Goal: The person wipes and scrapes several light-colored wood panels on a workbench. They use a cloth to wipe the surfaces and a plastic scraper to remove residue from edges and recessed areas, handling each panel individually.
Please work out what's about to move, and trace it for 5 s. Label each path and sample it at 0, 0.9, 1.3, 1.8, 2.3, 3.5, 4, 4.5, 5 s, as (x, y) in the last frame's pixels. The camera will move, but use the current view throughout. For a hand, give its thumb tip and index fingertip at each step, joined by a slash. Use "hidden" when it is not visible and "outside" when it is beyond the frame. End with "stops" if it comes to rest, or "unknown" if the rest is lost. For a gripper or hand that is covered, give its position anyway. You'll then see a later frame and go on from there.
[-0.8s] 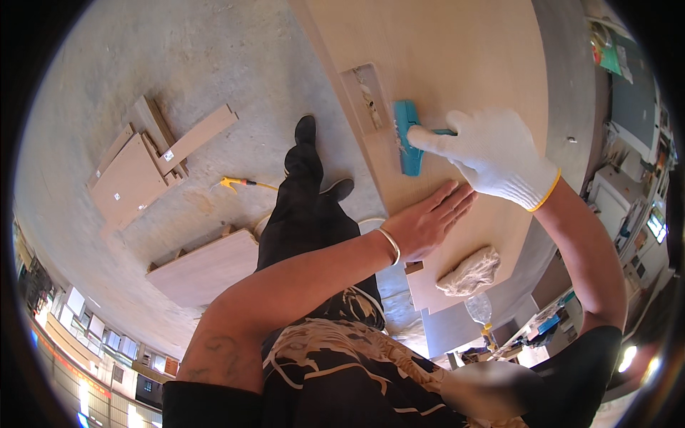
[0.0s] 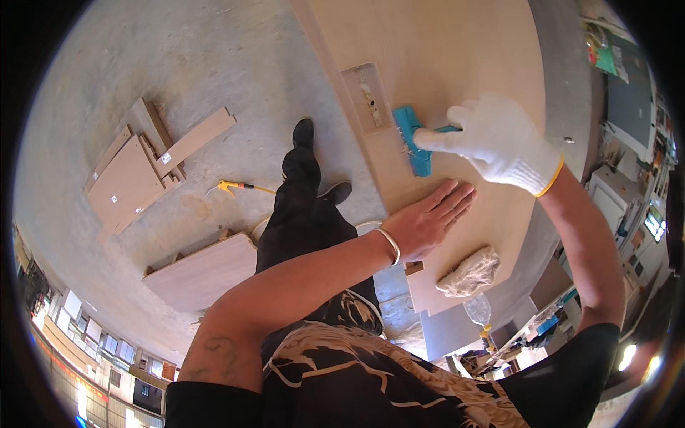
teal plastic scraper: (417, 139) (417, 125) (395, 146) (419, 143) (410, 157) (375, 153) (406, 148) (393, 152) (398, 178)
right hand: (466, 142)/(425, 141) (473, 113)/(433, 127) (454, 138)/(409, 146) (465, 156)/(421, 142) (446, 175)/(408, 162) (423, 162)/(372, 152) (453, 164)/(409, 147) (437, 166)/(393, 156) (419, 202)/(411, 167)

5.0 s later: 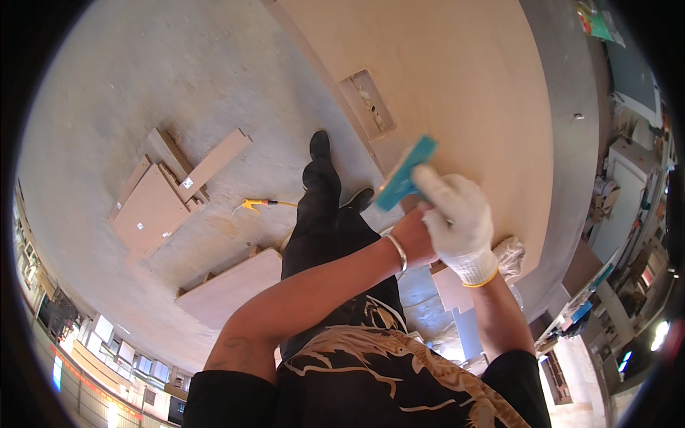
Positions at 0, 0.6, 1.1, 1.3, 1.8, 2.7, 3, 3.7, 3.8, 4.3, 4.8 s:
teal plastic scraper: (409, 178) (432, 153) (414, 153) (414, 149) (401, 110) (356, 251) (429, 238) (550, 210) (547, 215) stops
crumpled off-white cloth: (510, 258) (510, 258) (510, 258) (510, 258) (510, 258) (510, 258) (510, 258) (510, 258) (510, 258) (500, 328) (472, 337)
left hand: (454, 239)/(471, 213) (368, 161)/(367, 129) (379, 160)/(371, 140) (382, 162)/(372, 143) (381, 163)/(374, 147) (268, 122)/(273, 131) (231, 187)/(233, 173) (298, 257)/(297, 240) (316, 254)/(316, 237) (447, 269)/(452, 256) (476, 267)/(490, 260)
right hand: (433, 199)/(420, 166) (445, 196)/(450, 153) (410, 191)/(424, 147) (409, 191)/(422, 148) (409, 146)/(406, 102) (361, 281)/(371, 254) (436, 273)/(445, 255) (534, 224)/(537, 221) (496, 258)/(506, 251) (486, 344)/(495, 324) (460, 341)/(466, 331)

